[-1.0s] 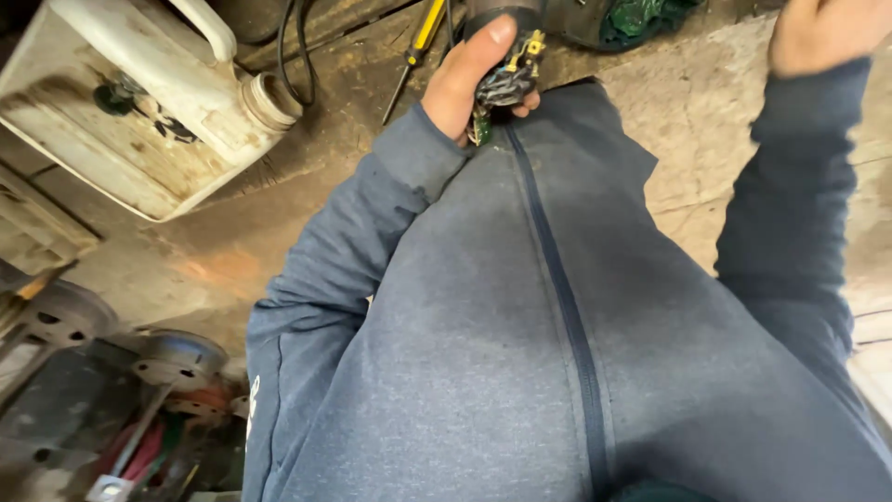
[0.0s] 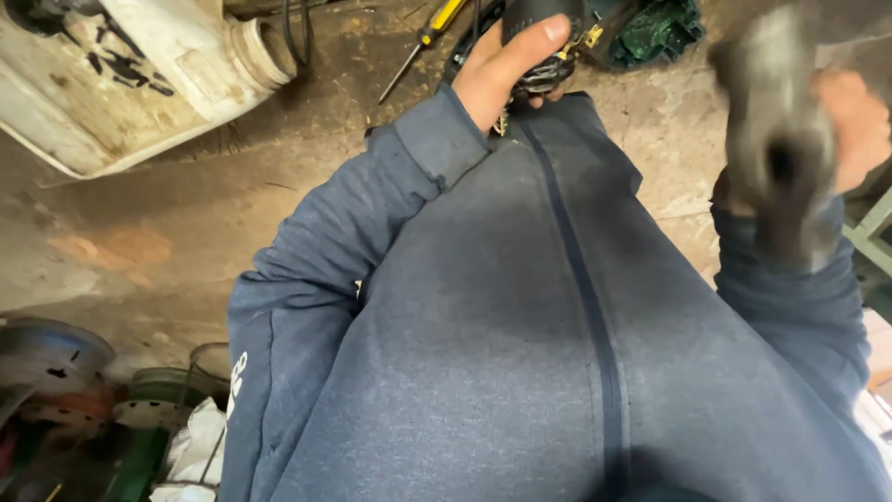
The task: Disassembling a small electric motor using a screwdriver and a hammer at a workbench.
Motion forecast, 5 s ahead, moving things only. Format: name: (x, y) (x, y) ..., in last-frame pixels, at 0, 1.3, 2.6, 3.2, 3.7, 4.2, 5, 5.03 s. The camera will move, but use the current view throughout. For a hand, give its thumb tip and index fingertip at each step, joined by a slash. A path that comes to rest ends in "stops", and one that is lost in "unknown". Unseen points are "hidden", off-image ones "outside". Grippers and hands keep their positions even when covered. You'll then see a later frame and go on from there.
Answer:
black cylindrical electric motor: (541, 25) (562, 18) (526, 38) (511, 38) (508, 43) (567, 77) (594, 113) (598, 110)
hammer with yellow handle: (775, 132) (720, 204) (662, 191) (641, 60) (744, 41) outside hidden hidden
left hand: (548, 35)/(562, 50) (562, 73)/(578, 64) (487, 74)/(550, 70) (467, 87)/(541, 71) (493, 109)/(535, 61) (558, 154)/(579, 43) (544, 134)/(593, 52) (543, 135)/(592, 51)
right hand: (786, 106)/(759, 80) (732, 117)/(737, 103) (643, 173)/(680, 132) (631, 84)/(679, 59) (707, 50)/(725, 35) outside (623, 145)/(658, 118) (622, 144)/(663, 116)

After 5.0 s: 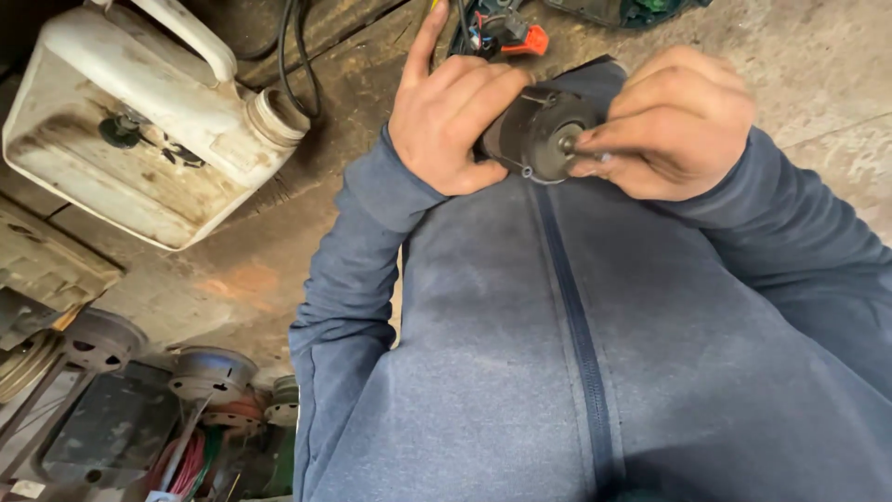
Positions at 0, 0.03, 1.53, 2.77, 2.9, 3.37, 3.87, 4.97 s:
black cylindrical electric motor: (537, 132) (541, 128) (534, 95) (574, 37) outside (616, 62) (650, 21) (618, 36)
dark green plastic tool housing: (620, 10) (620, 10) hidden hidden outside (710, 35) outside (710, 30)
left hand: (503, 155)/(521, 70) (502, 155)/(521, 68) (497, 141)/(518, 64) (528, 87)/outside (531, 21)/outside (585, 27)/(577, 58) (551, 57)/outside (539, 35)/outside
right hand: (569, 163)/(596, 132) (568, 162)/(601, 128) (594, 98)/(605, 78) unknown

